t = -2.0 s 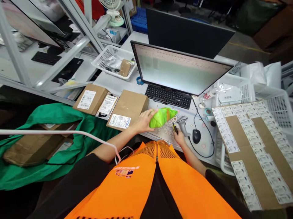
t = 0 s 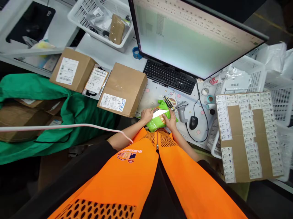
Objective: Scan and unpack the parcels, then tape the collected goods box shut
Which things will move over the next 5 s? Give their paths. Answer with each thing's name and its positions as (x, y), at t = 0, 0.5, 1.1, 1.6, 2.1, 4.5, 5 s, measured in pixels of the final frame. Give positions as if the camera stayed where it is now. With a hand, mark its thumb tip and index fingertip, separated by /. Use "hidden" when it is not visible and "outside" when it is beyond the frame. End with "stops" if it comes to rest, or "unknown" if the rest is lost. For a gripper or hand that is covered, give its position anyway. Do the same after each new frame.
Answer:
green plastic mailer bag: (158, 117) (158, 120) (160, 121) (168, 119) (164, 120) (227, 216) (206, 183)
white product box with glasses picture: hidden hidden hidden hidden (149, 122) hidden (169, 117)
left hand: (155, 109)/(153, 113) (162, 114)/(163, 101) (164, 109)/(161, 103) (165, 109)/(160, 110) (165, 105)/(163, 110) unknown
right hand: (163, 114)/(168, 108) (165, 114)/(171, 110) (170, 117)/(169, 114) (175, 118)/(190, 110) (173, 116)/(173, 114) outside unknown

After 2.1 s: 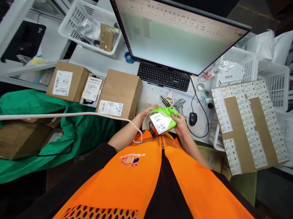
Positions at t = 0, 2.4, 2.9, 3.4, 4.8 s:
green plastic mailer bag: (163, 119) (236, 206) (213, 177) (196, 156) (196, 156)
white product box with glasses picture: (148, 123) hidden (170, 118) (159, 110) hidden
grey barcode scanner: (179, 106) (179, 106) (179, 106) (179, 106) (174, 119)
right hand: (170, 114)/(170, 112) outside unknown

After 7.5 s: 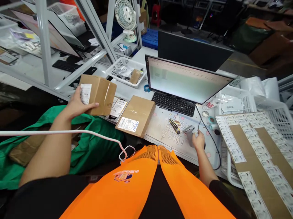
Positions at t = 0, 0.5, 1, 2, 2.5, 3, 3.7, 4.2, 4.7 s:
yellow and black utility knife: (174, 126) (174, 126) (174, 126) (174, 126) (174, 126) (174, 126) (174, 126) (174, 126) (178, 122)
grey barcode scanner: (190, 132) (193, 135) (189, 131) (180, 146) (185, 144) (190, 135) (191, 132) stops
small taped cardboard box with label: hidden (169, 134) (162, 134) (168, 141) (169, 141) (165, 123) (164, 127) (164, 126) (166, 128)
right hand: (194, 133)/(198, 129) (184, 116)/(184, 111) (186, 120)/(188, 116) (184, 156)/(183, 150) (187, 152)/(188, 148) (187, 139)/(194, 132) (181, 111)/(184, 109) (179, 114)/(180, 111) (176, 126)/(179, 121)

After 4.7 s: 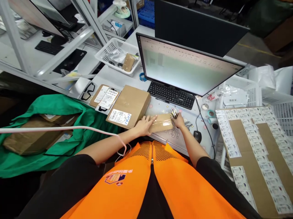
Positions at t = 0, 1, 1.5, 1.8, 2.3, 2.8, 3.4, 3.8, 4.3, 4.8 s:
yellow and black utility knife: (174, 115) (178, 133) (186, 140) (179, 139) (180, 132) (179, 137) (162, 120) (177, 125) (174, 115) hidden
left hand: (150, 134)/(156, 115) (152, 124)/(163, 111) (157, 125)/(150, 115) (151, 130)/(165, 118) (153, 131)/(160, 113) (154, 130)/(160, 113) (152, 139)/(155, 127) (151, 138)/(155, 128) (159, 120)/(160, 117) (161, 120)/(163, 114)
right hand: (172, 119)/(175, 114) (175, 136)/(176, 129) (181, 141)/(183, 137) (175, 136)/(176, 133) (176, 128)/(175, 124) (175, 137)/(174, 133) (153, 121)/(152, 120) (174, 125)/(172, 126) (177, 117)/(179, 113) (165, 126)/(175, 118)

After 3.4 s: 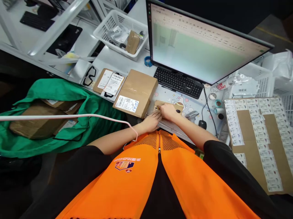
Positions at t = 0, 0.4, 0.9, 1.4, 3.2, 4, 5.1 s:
yellow and black utility knife: (170, 108) (186, 113) (181, 104) hidden hidden hidden (180, 113)
small taped cardboard box with label: (165, 109) (167, 111) (170, 112) (171, 110) (174, 115) (180, 118) hidden
left hand: (159, 127)/(162, 115) (158, 125)/(162, 116) (166, 108)/(167, 106) (169, 108)/(170, 103) (157, 104)/(157, 104) (160, 104)/(158, 105) unknown
right hand: (161, 109)/(159, 109) (182, 114)/(179, 114) (184, 106)/(185, 102) (172, 115)/(182, 107) (189, 112)/(186, 111) unknown

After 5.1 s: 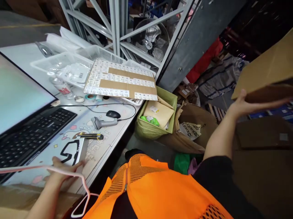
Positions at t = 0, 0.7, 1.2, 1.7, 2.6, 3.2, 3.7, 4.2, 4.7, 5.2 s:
grey barcode scanner: (103, 123) (103, 123) (103, 123) (95, 125) (93, 126) (90, 128) (87, 131) (87, 130) (87, 129) (92, 129)
white product box with glasses picture: hidden hidden (62, 154) (43, 166) outside hidden hidden hidden hidden hidden
right hand: (244, 91)/(292, 96) (169, 120)/(171, 121) (110, 119)/(110, 115) (101, 128)/(100, 125) (99, 130)/(99, 126) unknown

